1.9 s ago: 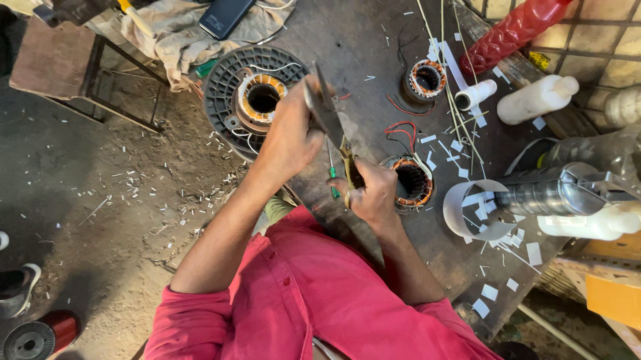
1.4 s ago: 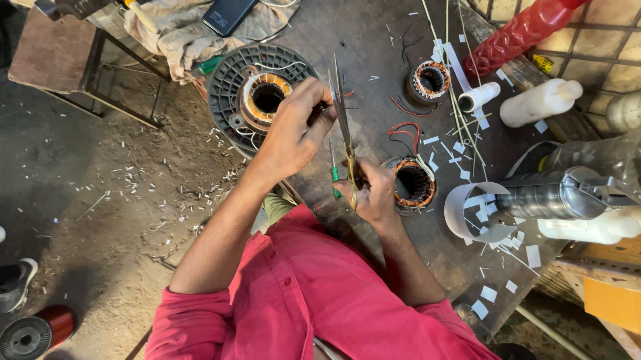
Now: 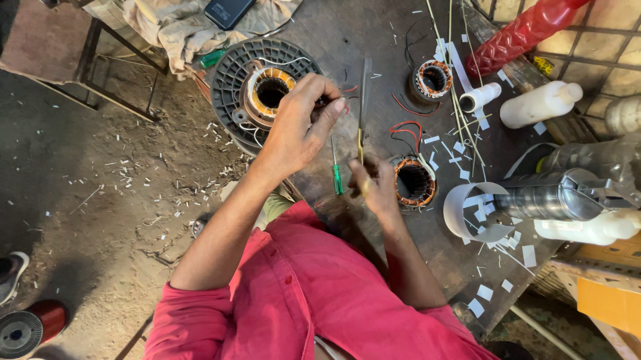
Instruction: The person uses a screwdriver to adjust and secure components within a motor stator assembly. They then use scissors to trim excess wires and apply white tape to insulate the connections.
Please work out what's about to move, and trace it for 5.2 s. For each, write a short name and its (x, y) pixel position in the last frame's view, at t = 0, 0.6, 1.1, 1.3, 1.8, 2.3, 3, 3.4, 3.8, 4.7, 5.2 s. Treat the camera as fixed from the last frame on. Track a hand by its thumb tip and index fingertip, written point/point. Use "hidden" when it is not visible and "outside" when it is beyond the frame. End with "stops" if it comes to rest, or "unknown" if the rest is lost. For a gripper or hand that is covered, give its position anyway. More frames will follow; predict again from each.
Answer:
brass-handled scissors: (361, 145) (334, 167) stops
small stator with yellow and white windings: (269, 95) (269, 95) (269, 95) (269, 95) (269, 95) (269, 95) (269, 95) (269, 95) (269, 95) (374, 83) (397, 108)
left hand: (340, 103)/(334, 101) (342, 111)/(337, 102) (339, 126)/(338, 119) (336, 130)/(337, 122) (337, 131)/(336, 124) (332, 139)/(334, 130) (307, 87)/(306, 80) (371, 235)/(404, 234) (307, 350)/(302, 328) (298, 343)/(296, 336) (235, 233)/(230, 225)
right hand: (348, 166)/(348, 166) (349, 190)/(362, 188) (339, 131)/(346, 108) (342, 131)/(339, 135) (344, 131)/(328, 132) (341, 138)/(336, 151) (342, 160)/(341, 176) (281, 219)/(272, 193) (305, 141)/(308, 120) (369, 109)/(381, 86) (398, 140)/(403, 114)

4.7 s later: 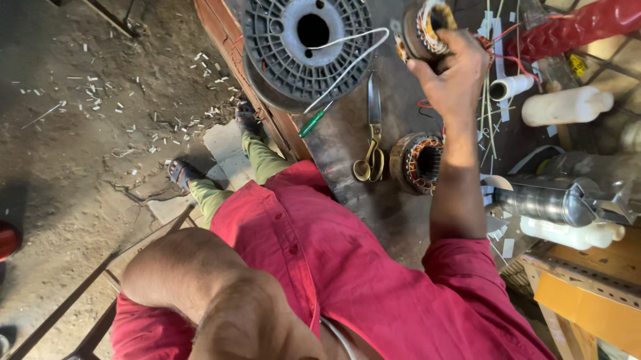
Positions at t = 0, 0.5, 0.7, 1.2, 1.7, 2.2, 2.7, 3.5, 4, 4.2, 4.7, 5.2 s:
small stator with yellow and white windings: (429, 32) (437, 69) (444, 79) stops
large stator with copper windings: (421, 163) (421, 163) (421, 163) hidden hidden hidden (320, 20) (343, 12) (353, 21) (355, 20) (360, 11) (357, 14)
left hand: (335, 319)/(338, 313) (254, 183)/(251, 173) (227, 189)/(221, 172) (291, 193)/(291, 179) (256, 184)/(252, 169) (255, 196)/(251, 181) (232, 117)/(221, 108) (337, 4)/outside (326, 11)/outside (332, 11)/outside (338, 19)/outside outside
right hand: (414, 64)/(436, 37) (428, 107)/(441, 78) (439, 119)/(452, 88) (320, 107)/(325, 88) (306, 79)/(305, 58) (303, 52)/(301, 29) (322, 50)/(318, 16) (360, 12)/outside (381, 22)/outside (385, 24)/outside (394, 132)/(413, 106) (372, 156)/(381, 137)

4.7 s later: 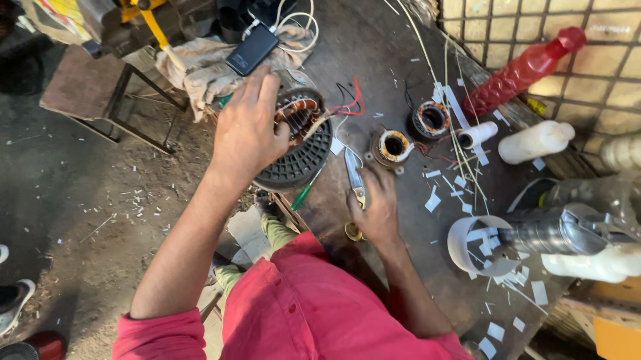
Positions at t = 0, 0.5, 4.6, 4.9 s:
large stator with copper windings: (293, 114) (294, 115) hidden (282, 105)
left hand: (277, 121)/(274, 79) (273, 105)/(272, 67) unknown
right hand: (351, 193)/(359, 170) (343, 217)/(348, 200) (279, 171)/(276, 146) (278, 167)/(276, 151)

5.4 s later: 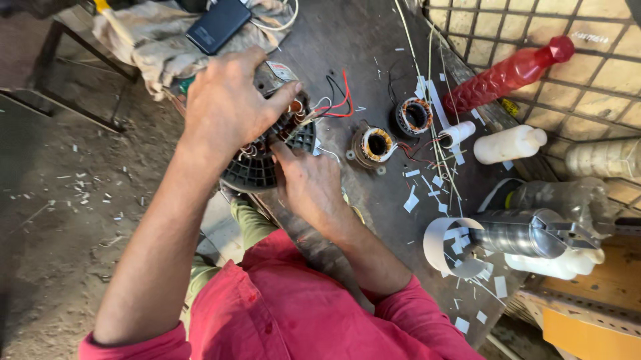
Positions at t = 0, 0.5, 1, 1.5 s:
large stator with copper windings: (277, 103) (281, 101) (275, 107) (279, 122)
small green-handled screwdriver: hidden (282, 142) (320, 173) (336, 86)
left hand: (295, 89)/(264, 56) (300, 87)/(267, 59) (300, 88)/(268, 59) (292, 112)/(287, 79)
right hand: (283, 170)/(275, 144) (288, 169)/(280, 141) (334, 189)/(329, 164) (338, 104)/(333, 84)

